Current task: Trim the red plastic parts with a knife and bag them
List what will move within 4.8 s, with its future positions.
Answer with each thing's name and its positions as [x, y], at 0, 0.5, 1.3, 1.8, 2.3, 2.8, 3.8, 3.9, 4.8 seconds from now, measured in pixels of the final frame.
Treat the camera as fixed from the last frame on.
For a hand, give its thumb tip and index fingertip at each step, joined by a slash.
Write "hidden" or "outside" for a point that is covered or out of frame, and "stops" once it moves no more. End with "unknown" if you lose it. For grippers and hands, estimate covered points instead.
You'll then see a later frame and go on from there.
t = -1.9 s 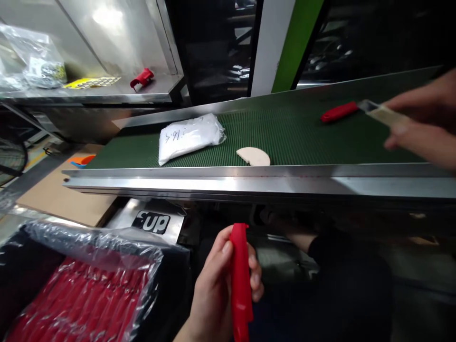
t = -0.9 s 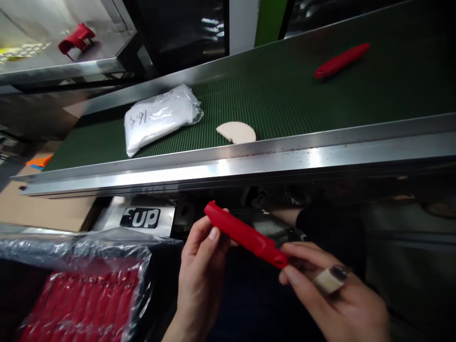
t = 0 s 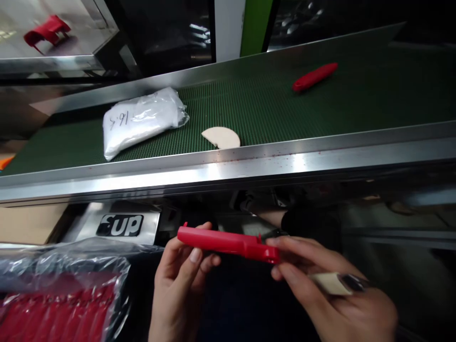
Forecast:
red plastic handle shell: [228, 244] [227, 242] [229, 243] [238, 243] [236, 238] [235, 241] [218, 310] stops
cream-handled trimming knife: [335, 283] [317, 276] [317, 258] [309, 245] [299, 244] [287, 248] [265, 243] [265, 245] [257, 255]
left hand: [205, 245]/[193, 235] [204, 245]/[197, 231] [205, 254]/[197, 243] [201, 255]/[206, 247] [206, 244]/[211, 244] [216, 249]/[223, 250] [214, 270]/[223, 245] stops
right hand: [283, 263]/[279, 245] [274, 262]/[269, 242] [279, 249]/[275, 231] [281, 240]/[274, 224] [273, 237]/[265, 220] [259, 246]/[248, 230] [272, 254]/[236, 242] [267, 257]/[235, 244] [264, 269]/[233, 259]

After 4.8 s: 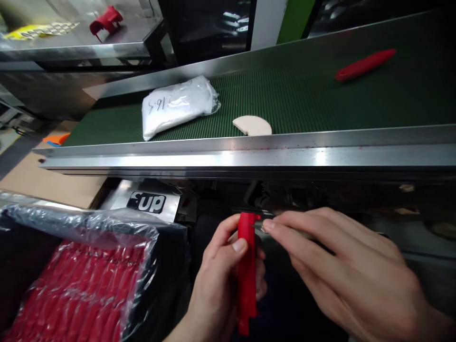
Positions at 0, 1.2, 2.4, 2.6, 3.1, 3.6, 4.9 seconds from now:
red plastic handle shell: [247, 272] [239, 252] [249, 261] [250, 259] [252, 265] [261, 273] [249, 285]
cream-handled trimming knife: [289, 231] [306, 224] [305, 233] [305, 231] [306, 235] [314, 225] [336, 221]
left hand: [244, 237]/[249, 221] [265, 243]/[248, 220] [266, 256]/[272, 232] [264, 255]/[274, 229] [259, 254]/[276, 231] [261, 265]/[278, 242] [243, 238]/[278, 274]
right hand: [294, 245]/[264, 230] [308, 237]/[274, 220] [305, 245]/[274, 230] [306, 246]/[277, 229] [310, 249]/[279, 232] [316, 240]/[288, 226] [335, 246]/[303, 226]

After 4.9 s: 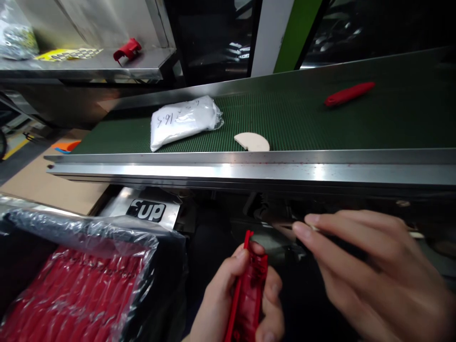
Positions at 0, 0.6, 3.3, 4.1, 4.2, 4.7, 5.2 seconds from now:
red plastic handle shell: [247, 293] [255, 284] hidden [212, 284] [213, 283] [220, 281] [219, 285]
cream-handled trimming knife: [324, 230] [312, 246] [285, 220] [253, 238] [254, 238] [258, 235] [260, 236]
left hand: [242, 247]/[275, 281] [263, 265]/[270, 257] unknown
right hand: [326, 254]/[295, 234] [275, 243]/[265, 240] [278, 219]/[272, 205] [261, 250]/[228, 236] [260, 252]/[228, 235] [265, 249]/[233, 231] [264, 249]/[236, 236]

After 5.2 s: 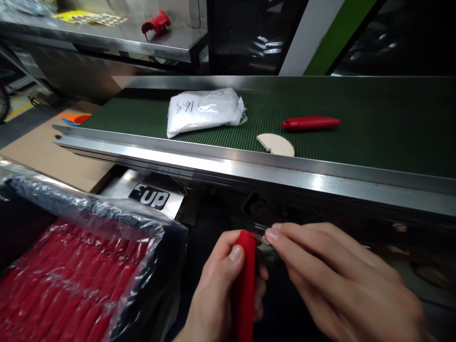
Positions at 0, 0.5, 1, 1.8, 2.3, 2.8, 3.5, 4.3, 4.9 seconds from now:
red plastic handle shell: [244, 287] [246, 290] [237, 279] [240, 273] [248, 279] [255, 291] [272, 316] [241, 323] [234, 323]
cream-handled trimming knife: [292, 244] [289, 254] [294, 288] [306, 242] [325, 250] [337, 269] [344, 237] [343, 258] [351, 247]
left hand: [239, 242]/[258, 249] [240, 243]/[257, 249] [234, 228]/[251, 233] [268, 262]/[255, 246] [275, 270]/[261, 255] [274, 282]/[280, 270] [271, 319]/[293, 302] [235, 272]/[262, 299] [237, 274]/[272, 313]
right hand: [294, 258]/[266, 240] [291, 262]/[263, 243] [284, 299]/[256, 281] [305, 261]/[275, 240] [307, 261]/[280, 240] [325, 276]/[291, 257] [325, 250]/[307, 228] [323, 284]/[287, 267] [330, 252]/[313, 235]

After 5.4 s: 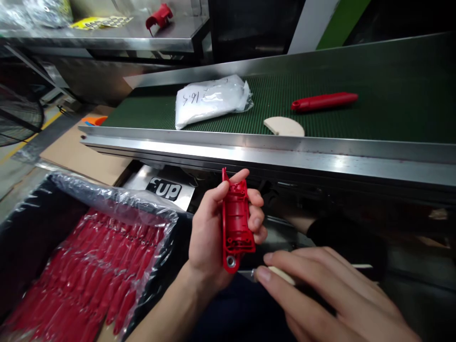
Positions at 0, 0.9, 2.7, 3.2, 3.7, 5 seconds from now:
red plastic handle shell: [237, 220] [234, 209] hidden [233, 230] [237, 243] [265, 227]
cream-handled trimming knife: [326, 228] [302, 251] hidden [369, 127] stops
small clear plastic bag: hidden hidden [228, 87] [298, 193] [294, 234] [287, 234]

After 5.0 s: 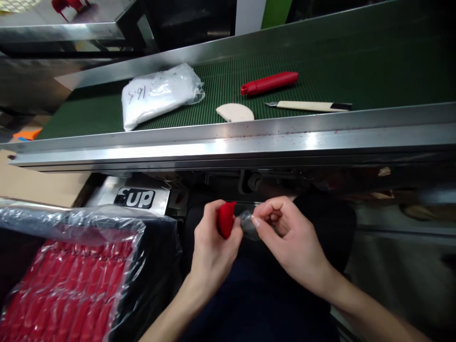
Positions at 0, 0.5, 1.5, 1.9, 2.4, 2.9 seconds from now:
red plastic handle shell: [227, 221] [214, 224] [273, 226] [258, 224] [249, 219] [232, 230]
small clear plastic bag: [247, 223] [244, 220] [232, 205] [235, 205] [223, 203] [206, 208]
left hand: [240, 218]/[230, 210] [231, 211]/[220, 205] [225, 206]/[227, 210] [227, 213]/[231, 216] [224, 224]/[228, 219] [213, 232]/[219, 229]
right hand: [254, 219]/[258, 216] [260, 211]/[259, 205] [315, 271]/[303, 265] [298, 255]/[277, 248] [271, 245]/[266, 243] [265, 252]/[248, 248]

